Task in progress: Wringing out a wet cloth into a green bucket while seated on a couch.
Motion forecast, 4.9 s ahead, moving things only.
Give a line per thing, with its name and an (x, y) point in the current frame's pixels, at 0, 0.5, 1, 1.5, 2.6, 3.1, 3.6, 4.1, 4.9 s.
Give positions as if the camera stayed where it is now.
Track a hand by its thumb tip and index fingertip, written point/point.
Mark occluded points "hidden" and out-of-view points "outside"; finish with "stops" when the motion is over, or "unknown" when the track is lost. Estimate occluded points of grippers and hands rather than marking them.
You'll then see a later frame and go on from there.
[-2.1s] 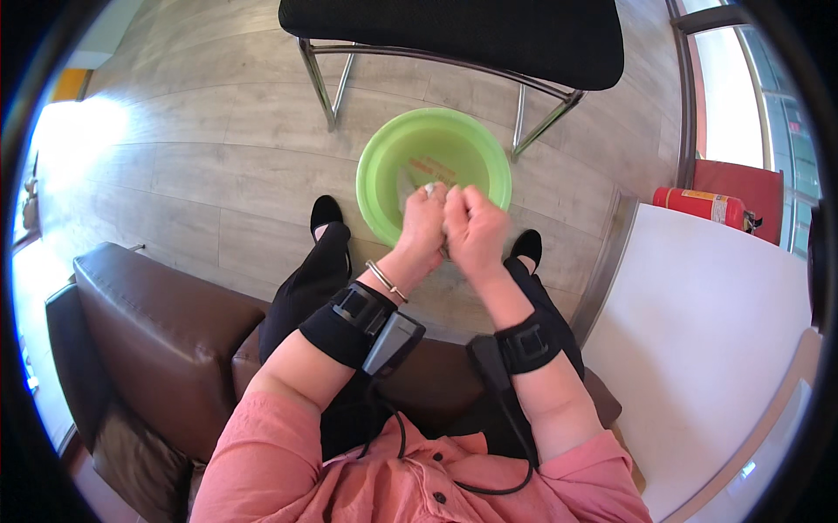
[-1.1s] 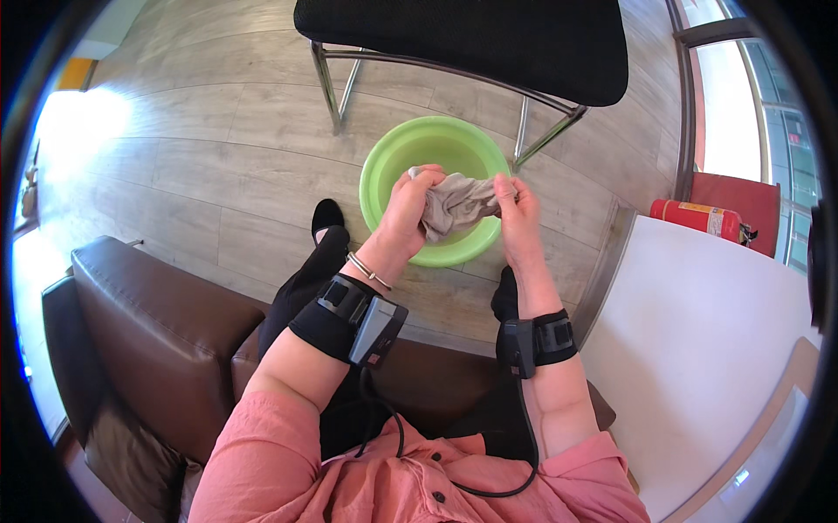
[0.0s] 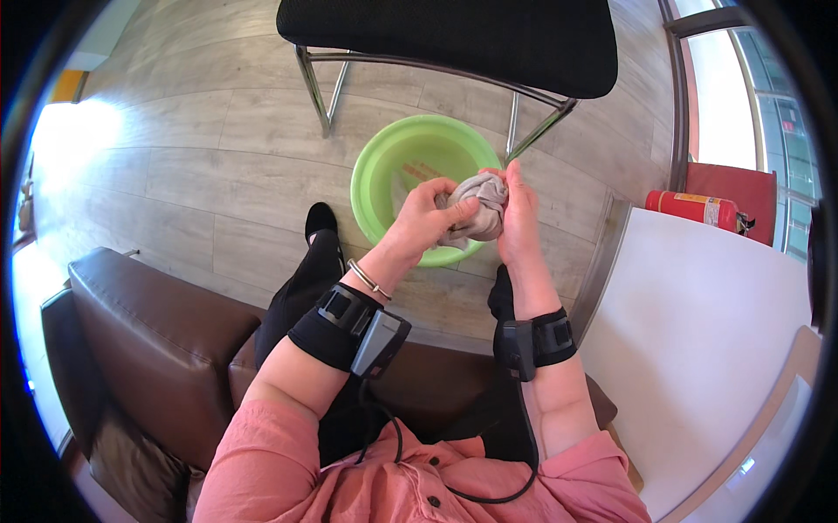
light gray cloth: (479, 207) (435, 215) (465, 241) (451, 204) (444, 204) (452, 226) (462, 221) (459, 235) (433, 221)
left hand: (470, 195)/(466, 194) (434, 171)/(453, 183) (460, 207)/(472, 223) (436, 164)/(447, 166) (436, 187)/(458, 190) (449, 204)/(464, 210) (455, 191)/(466, 205) (454, 201)/(459, 208) (420, 176)/(437, 190)
right hand: (509, 162)/(484, 171) (435, 199)/(444, 216) (479, 186)/(480, 201) (474, 177)/(462, 193) (431, 213)/(431, 227) (456, 199)/(460, 220) (475, 179)/(466, 193) (467, 190)/(472, 211) (429, 207)/(438, 214)

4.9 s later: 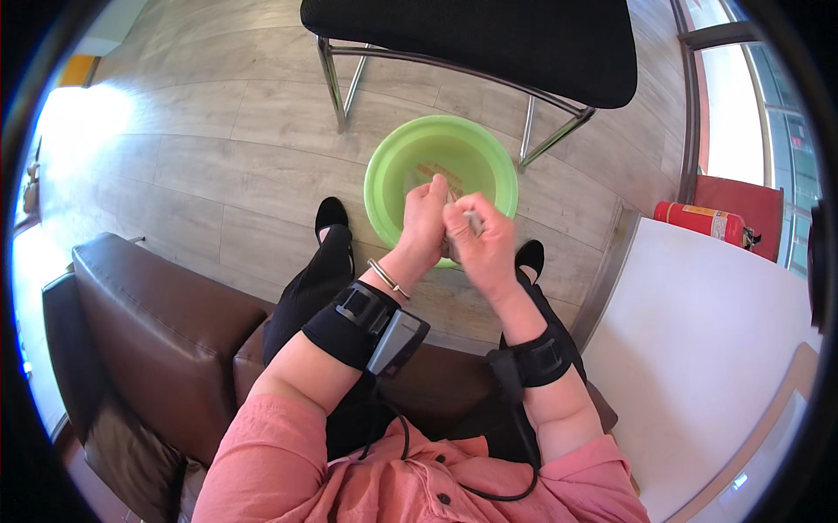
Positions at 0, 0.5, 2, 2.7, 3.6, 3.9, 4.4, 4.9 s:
light gray cloth: (452, 222) (458, 235) (468, 221) (463, 227) (484, 199) (464, 215) (467, 239) (448, 219)
left hand: (440, 176)/(456, 191) (453, 184)/(466, 198) (464, 177)/(466, 185) (454, 184)/(465, 196) (460, 179)/(471, 188) (456, 181)/(467, 191) (458, 198)/(474, 206) (441, 174)/(450, 185)
right hand: (450, 208)/(458, 215) (461, 205)/(463, 219) (486, 184)/(471, 193) (482, 186)/(483, 196) (526, 166)/(501, 172) (444, 214)/(451, 221) (483, 191)/(488, 207) (458, 197)/(457, 211)

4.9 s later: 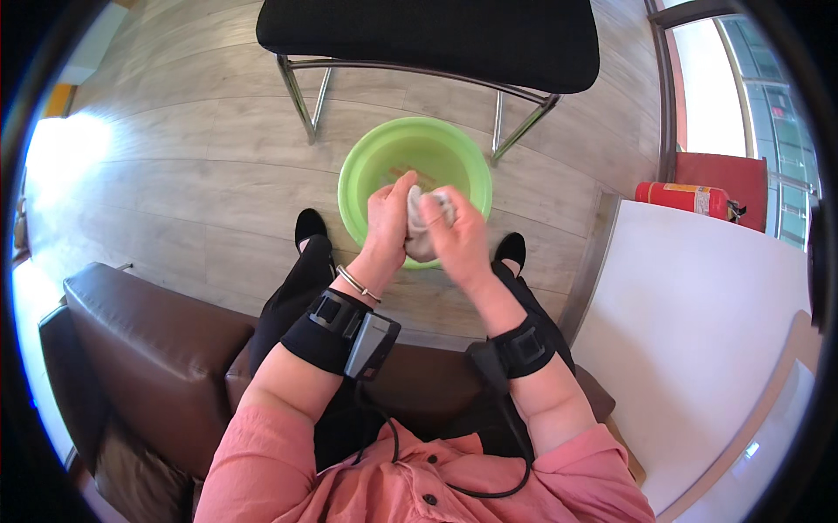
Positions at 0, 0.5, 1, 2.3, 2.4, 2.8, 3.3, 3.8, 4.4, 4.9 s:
light gray cloth: (419, 220) (442, 228) (432, 230) (440, 238) (440, 239) (432, 211) (425, 235) (422, 233) (409, 241) (455, 217)
left hand: (409, 175)/(420, 185) (431, 194)/(442, 204) (430, 185)/(441, 200) (417, 192)/(433, 206) (420, 193)/(434, 209) (410, 173)/(418, 166) (423, 191)/(439, 204) (417, 178)/(426, 192) (430, 200)/(433, 205) (433, 169)/(443, 188)
right hand: (425, 196)/(426, 210) (458, 186)/(463, 201) (414, 212)/(429, 227) (432, 199)/(435, 223) (459, 181)/(454, 205) (456, 179)/(445, 198) (426, 200)/(437, 215) (431, 192)/(431, 201) (418, 210)/(427, 224) (497, 162)/(472, 182)

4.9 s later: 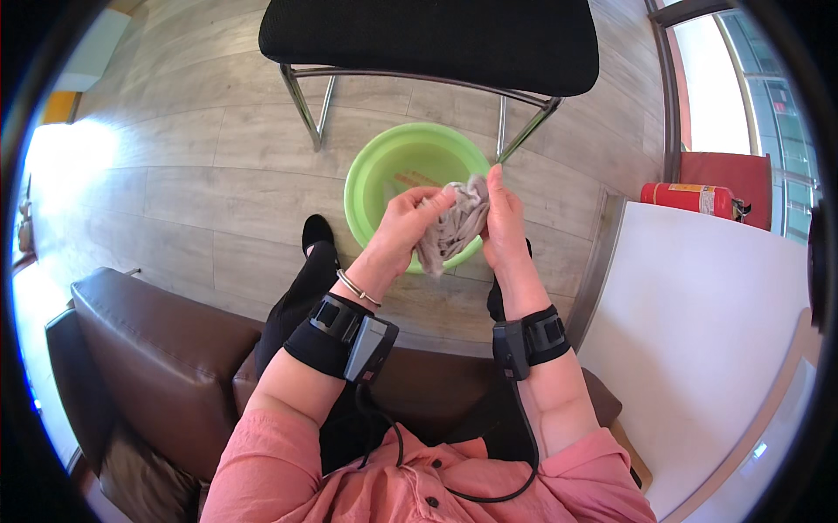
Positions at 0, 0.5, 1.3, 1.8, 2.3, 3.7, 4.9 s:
light gray cloth: (456, 222) (435, 225) (443, 258) (451, 241) (443, 222) (402, 233) (421, 222)
left hand: (432, 175)/(443, 193) (416, 172)/(432, 184) (439, 209)/(450, 222) (445, 199)/(460, 217) (426, 185)/(437, 182) (400, 238)/(397, 223) (397, 223)/(393, 212)
right hand: (496, 166)/(472, 186) (452, 185)/(452, 193) (451, 195)/(457, 219) (470, 184)/(472, 202) (459, 180)/(444, 189) (429, 226)/(433, 227) (428, 211)/(438, 200)

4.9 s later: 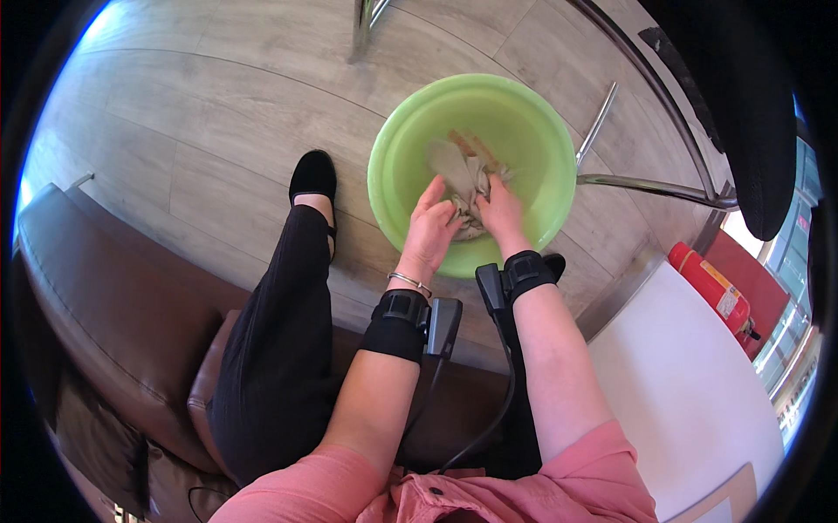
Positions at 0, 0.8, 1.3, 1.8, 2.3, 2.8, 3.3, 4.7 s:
light gray cloth: (469, 203) (478, 205) (491, 197) (466, 164) (457, 190) (477, 213) (480, 208) (470, 211)
left hand: (449, 201)/(441, 179) (466, 185)/(484, 185) (469, 183)/(462, 177) (433, 204)/(412, 168) (420, 172)/(429, 164) (467, 176)/(474, 169) (462, 187)/(477, 188) (463, 187)/(473, 186)
right hand: (478, 189)/(492, 180) (470, 193)/(479, 200) (529, 173)/(529, 189) (523, 167)/(539, 155) (470, 199)/(472, 199) (460, 213)/(467, 225) (478, 175)/(488, 193) (458, 222)/(477, 233)

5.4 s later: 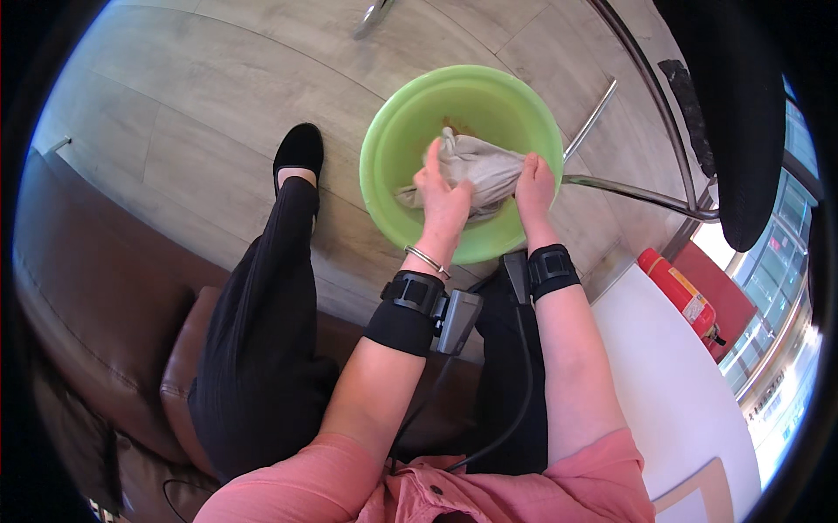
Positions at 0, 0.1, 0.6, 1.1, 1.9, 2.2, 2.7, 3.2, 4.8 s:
light gray cloth: (479, 167) (470, 166) (454, 169) (477, 208) (465, 161) (455, 155) (461, 208) (455, 176) (476, 194)
left hand: (464, 174)/(448, 144) (446, 191)/(416, 155) (442, 174)/(447, 171) (461, 176)/(476, 180) (442, 188)/(414, 167) (452, 187)/(423, 170) (439, 171)/(446, 170) (435, 178)/(434, 165) (457, 179)/(459, 178)
right hand: (529, 152)/(523, 161) (527, 160)/(527, 161) (466, 185)/(475, 181) (466, 202)/(477, 218) (508, 176)/(527, 157) (481, 172)/(494, 151) (463, 210)/(467, 223) (502, 186)/(507, 179) (492, 164)/(497, 175)

